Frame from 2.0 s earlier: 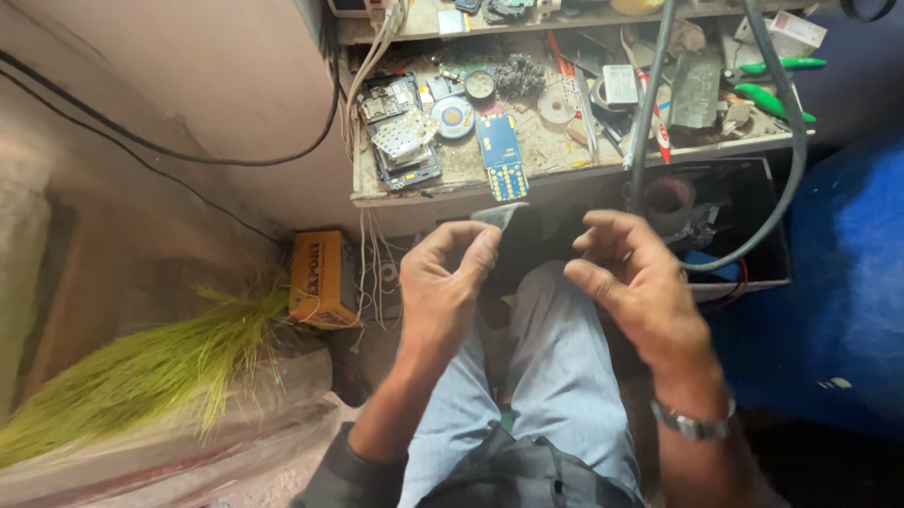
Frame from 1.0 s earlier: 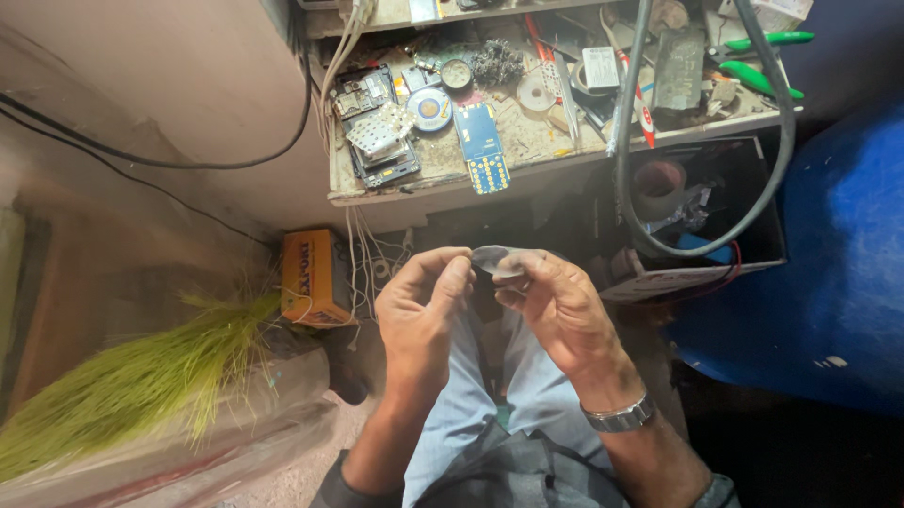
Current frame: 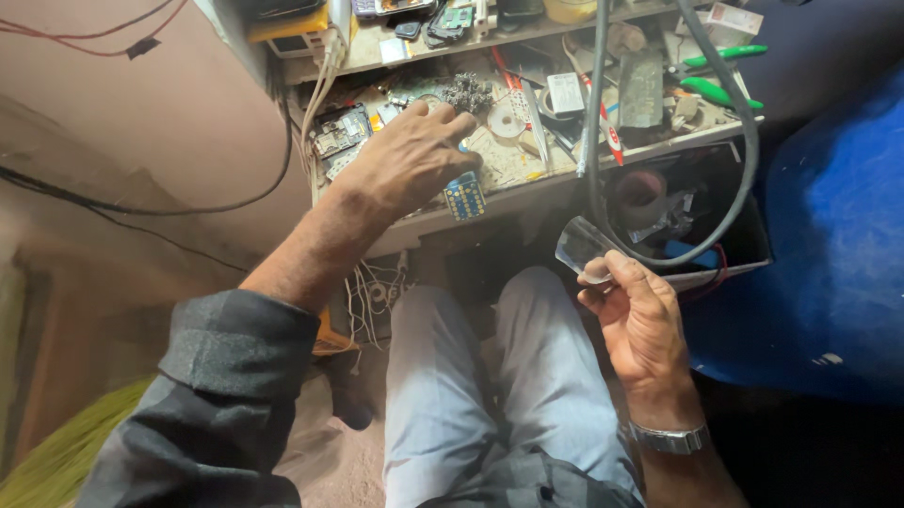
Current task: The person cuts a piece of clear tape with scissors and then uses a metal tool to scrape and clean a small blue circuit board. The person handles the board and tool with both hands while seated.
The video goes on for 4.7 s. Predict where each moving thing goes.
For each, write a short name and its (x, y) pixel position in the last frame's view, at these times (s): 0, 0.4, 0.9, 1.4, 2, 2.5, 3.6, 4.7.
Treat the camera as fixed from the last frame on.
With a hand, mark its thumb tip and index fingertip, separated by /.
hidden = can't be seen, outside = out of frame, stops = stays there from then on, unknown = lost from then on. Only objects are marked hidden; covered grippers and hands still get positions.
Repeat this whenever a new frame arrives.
piece of clear tape: (583, 247) (593, 242) (593, 210) (521, 181) (517, 180) (508, 182) stops
blue circuit board: (462, 186) (467, 184) (480, 182) (474, 180) (461, 175) (468, 174) stops
left hand: (451, 167)/(472, 166) (454, 172)/(472, 163) (453, 197)/(459, 168) (456, 206)/(449, 172) (460, 211)/(450, 161) (474, 209)/(457, 165) (477, 213)/(466, 169) (479, 220)/(472, 162)
right hand: (619, 259)/(605, 265) (629, 252)/(613, 257) (630, 210)/(615, 216) (547, 154)/(541, 174) (542, 149)/(538, 167) (527, 155)/(533, 170) (523, 156)/(533, 175) (519, 156)/(531, 172)

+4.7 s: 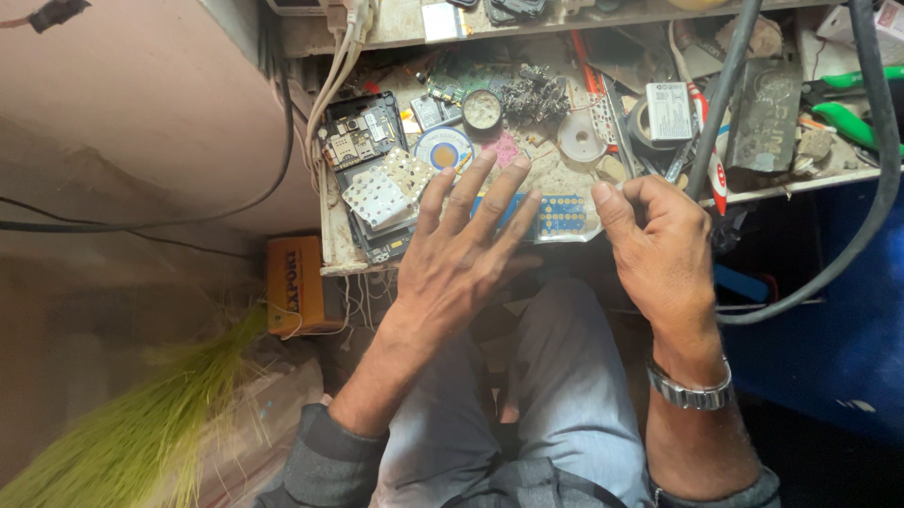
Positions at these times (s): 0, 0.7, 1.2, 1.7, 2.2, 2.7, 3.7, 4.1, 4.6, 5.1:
piece of clear tape: (569, 219) (570, 219) (571, 218) (568, 220) (569, 216) (569, 218) (572, 221) (584, 223) (590, 221) (592, 222)
left hand: (533, 259)/(537, 190) (536, 262)/(541, 193) (533, 258)/(538, 196) (535, 260)/(535, 195) (548, 268)/(533, 189) (560, 272)/(534, 207) (567, 255)/(534, 222) (606, 246)/(580, 217) (603, 241)/(588, 227) (596, 237)/(584, 221)

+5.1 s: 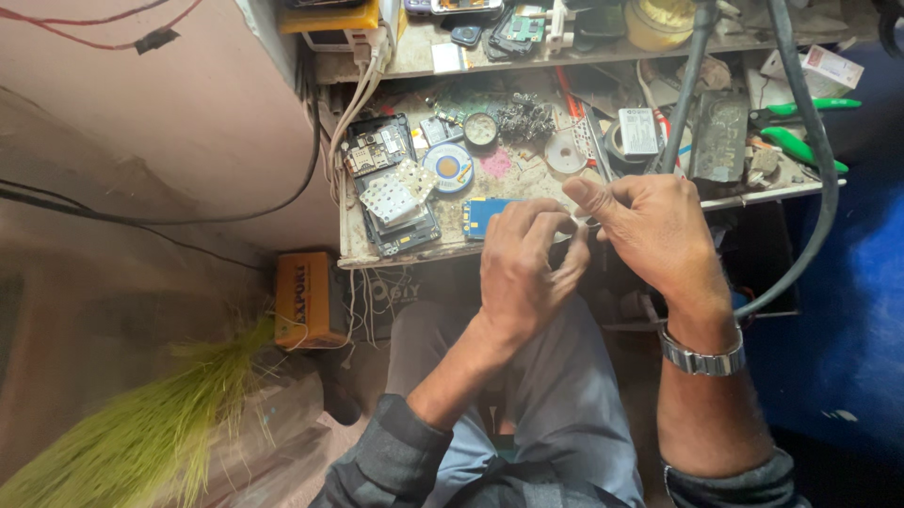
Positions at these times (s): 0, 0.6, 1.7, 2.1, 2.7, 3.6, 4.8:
piece of clear tape: (576, 223) (581, 222) (559, 222) (542, 215) (527, 219) (520, 215) (521, 214)
metal tweezers: (597, 141) (597, 141) (597, 141) (597, 135) (627, 112) (637, 213) (601, 225)
left hand: (580, 235)/(568, 219) (585, 236)/(574, 222) (568, 225)/(556, 220) (546, 215)/(534, 216) (520, 217)/(514, 221) (509, 208)/(503, 213) (506, 206)/(501, 205)
right hand: (569, 187)/(589, 214) (573, 184)/(589, 211) (581, 168)/(626, 176) (593, 172)/(613, 170) (660, 147)/(657, 130) (576, 204)/(570, 184) (551, 220)/(558, 204)

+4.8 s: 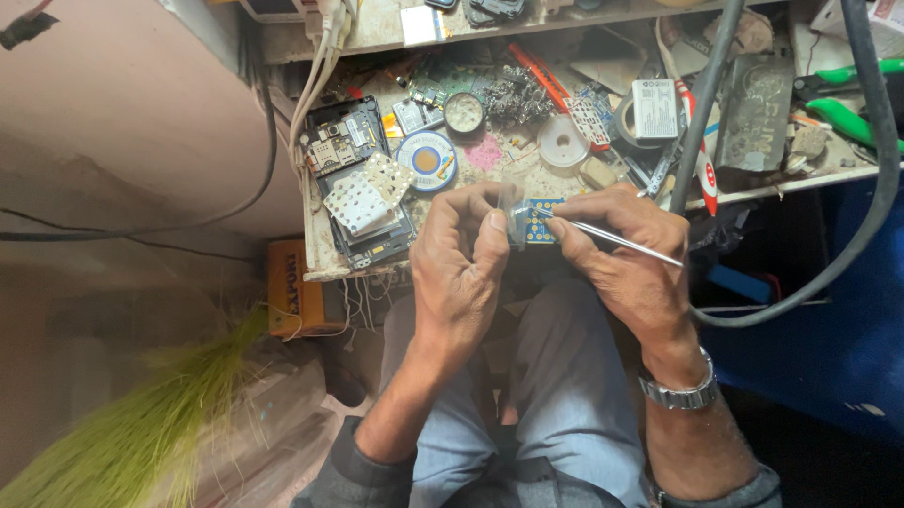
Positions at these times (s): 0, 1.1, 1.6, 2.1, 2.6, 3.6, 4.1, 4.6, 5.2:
piece of clear tape: (517, 220) (514, 219) (514, 219) (514, 218) (513, 220) (513, 219) (514, 220) (533, 224) (546, 231)
metal tweezers: (612, 237) (613, 229) (616, 227) (613, 226) (621, 226) (618, 227) (626, 225) (658, 225) (649, 245)
left hand: (500, 213)/(494, 208) (495, 214)/(491, 212) (495, 213)/(491, 211) (493, 212)/(489, 210) (494, 212)/(490, 210) (494, 212)/(489, 213) (495, 212)/(490, 212) (511, 215)/(501, 202) (532, 223)/(517, 202)
right hand: (553, 224)/(561, 204) (554, 217)/(559, 198) (553, 219)/(557, 198) (552, 219)/(555, 198) (556, 218)/(563, 201) (554, 219)/(559, 202) (560, 215)/(566, 199) (609, 197)/(598, 175) (603, 222)/(601, 197)

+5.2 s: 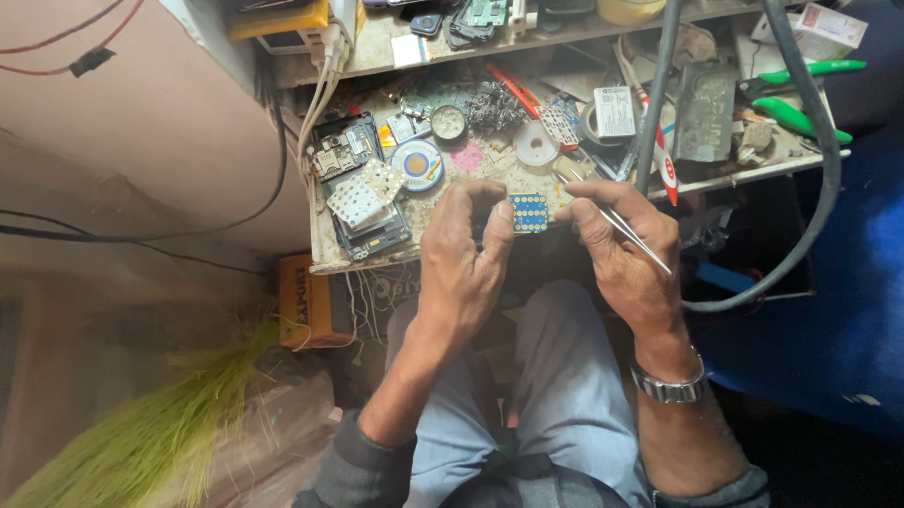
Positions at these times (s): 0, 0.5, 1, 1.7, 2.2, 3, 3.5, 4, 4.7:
metal tweezers: (617, 223) (625, 236) (630, 238) (641, 238) (644, 237) (654, 217) (639, 148) (584, 106) (587, 125)
white keypad dome sheet: (355, 202) (355, 202) (355, 202) (355, 202) (355, 202) (355, 202) (355, 202) (357, 184) (454, 272)
left hand: (509, 205)/(497, 190) (515, 212)/(503, 196) (512, 211)/(500, 189) (551, 237)/(527, 175) (511, 236)/(472, 175) (403, 339)/(390, 315) (378, 220)/(341, 216) (375, 210)/(357, 215) (448, 300)/(440, 296)
right hand: (575, 204)/(573, 184) (581, 213)/(582, 198) (587, 217)/(587, 202) (598, 214)/(600, 201) (603, 216)/(604, 202) (622, 231)/(604, 247) (620, 146)/(637, 115) (589, 136)/(601, 123) (497, 279)/(484, 271)

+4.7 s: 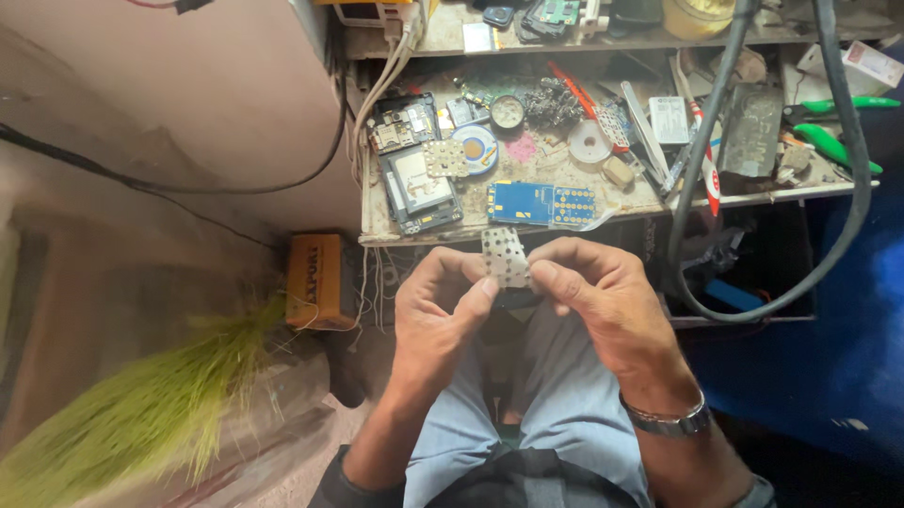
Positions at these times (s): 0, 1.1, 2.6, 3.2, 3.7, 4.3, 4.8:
piece of clear tape: (579, 210) (579, 210) (579, 210) (577, 213) (576, 215) (546, 201) (537, 199)
white keypad dome sheet: (504, 257) (510, 283) (420, 134) stops
yellowish perforated keypad sheet: (445, 158) (445, 158) (471, 187) (452, 178) stops
left hand: (492, 285)/(483, 280) (513, 307)/(514, 295) (513, 197)/(493, 174) (614, 218)/(595, 212) (558, 200)/(541, 202) (525, 189)/(512, 194) (520, 189)/(506, 192)
right hand: (542, 269)/(527, 262) (531, 298)/(529, 288) (642, 259)/(635, 258) (651, 258)/(644, 256) (597, 226)/(599, 226) (564, 214)/(574, 203) (559, 215)/(568, 201)

